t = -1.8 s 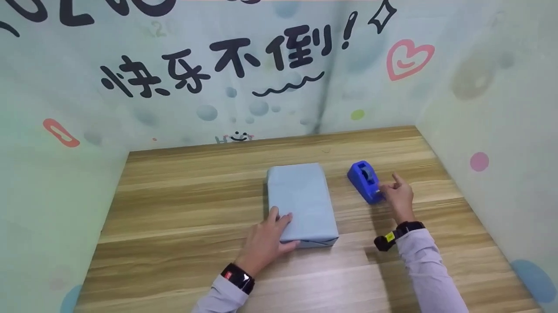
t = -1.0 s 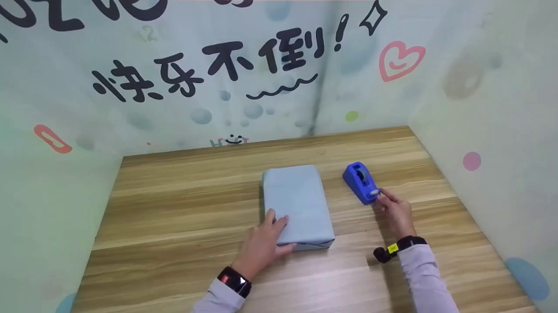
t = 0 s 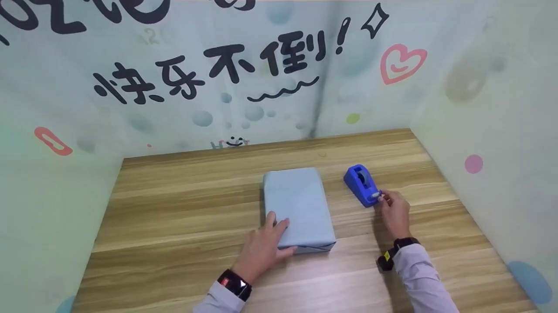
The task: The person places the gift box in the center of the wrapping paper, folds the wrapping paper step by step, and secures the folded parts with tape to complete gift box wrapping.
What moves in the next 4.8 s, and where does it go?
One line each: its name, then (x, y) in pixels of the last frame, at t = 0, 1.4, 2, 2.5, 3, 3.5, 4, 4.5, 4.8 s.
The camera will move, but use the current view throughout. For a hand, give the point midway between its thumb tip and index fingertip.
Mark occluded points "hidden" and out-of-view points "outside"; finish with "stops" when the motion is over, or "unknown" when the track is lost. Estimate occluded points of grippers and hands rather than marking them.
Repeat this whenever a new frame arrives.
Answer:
gift box in light blue wrapping paper: (298, 210) (298, 210) (297, 211) (297, 210) (297, 210) (297, 212) (297, 205) (299, 222) (299, 223)
piece of clear tape: (380, 197) (300, 245) hidden hidden hidden hidden hidden hidden hidden
left hand: (292, 228) (290, 228) (290, 229) (291, 229) (292, 228) (270, 213) (267, 212) (266, 212) (269, 202)
right hand: (380, 189) (296, 236) (296, 237) (296, 234) (297, 230) (323, 206) (325, 210) (326, 213) (322, 204)

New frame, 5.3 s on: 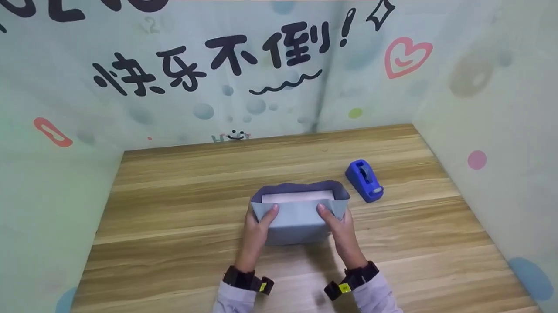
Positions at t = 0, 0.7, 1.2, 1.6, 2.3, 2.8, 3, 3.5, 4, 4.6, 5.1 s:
left hand: (268, 193) (281, 195) (319, 220) (319, 219) (318, 219) (332, 225) (332, 224) (328, 220) (326, 221) (299, 207) (265, 210)
right hand: (322, 196) (329, 189) (333, 170) (354, 168) (325, 190) (318, 191) (317, 189) (318, 186) (306, 158) (318, 192) (318, 192)

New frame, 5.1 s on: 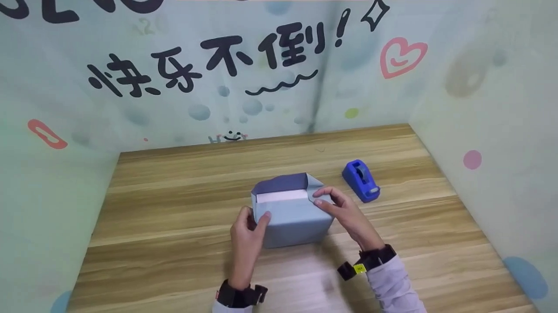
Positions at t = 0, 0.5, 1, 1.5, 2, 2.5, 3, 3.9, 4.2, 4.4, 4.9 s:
left hand: (262, 211) (260, 206) (272, 203) (275, 196) (273, 194) (275, 192) (261, 195) (272, 195) (271, 197) (274, 195) (276, 191)

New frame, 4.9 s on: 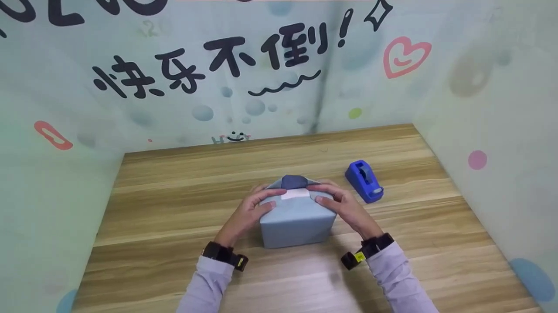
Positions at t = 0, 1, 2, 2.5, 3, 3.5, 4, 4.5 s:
left hand: (279, 191) (281, 205) (283, 215) stops
right hand: (310, 187) (312, 192) (315, 211) (376, 183) (371, 179) (381, 173) (383, 185) (381, 186)

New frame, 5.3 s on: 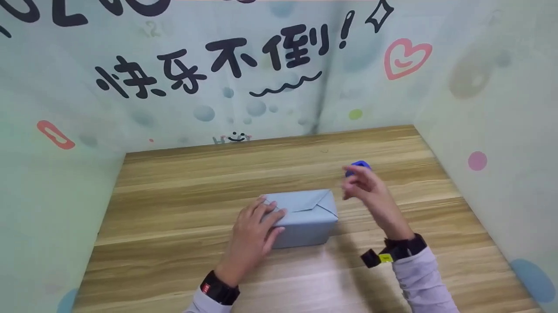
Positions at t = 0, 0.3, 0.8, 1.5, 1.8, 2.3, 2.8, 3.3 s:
piece of clear tape: (345, 192) (297, 205) (296, 209) stops
right hand: (343, 172) (293, 181) (288, 191) (288, 192) (288, 193) (290, 194) (296, 191) (302, 202)

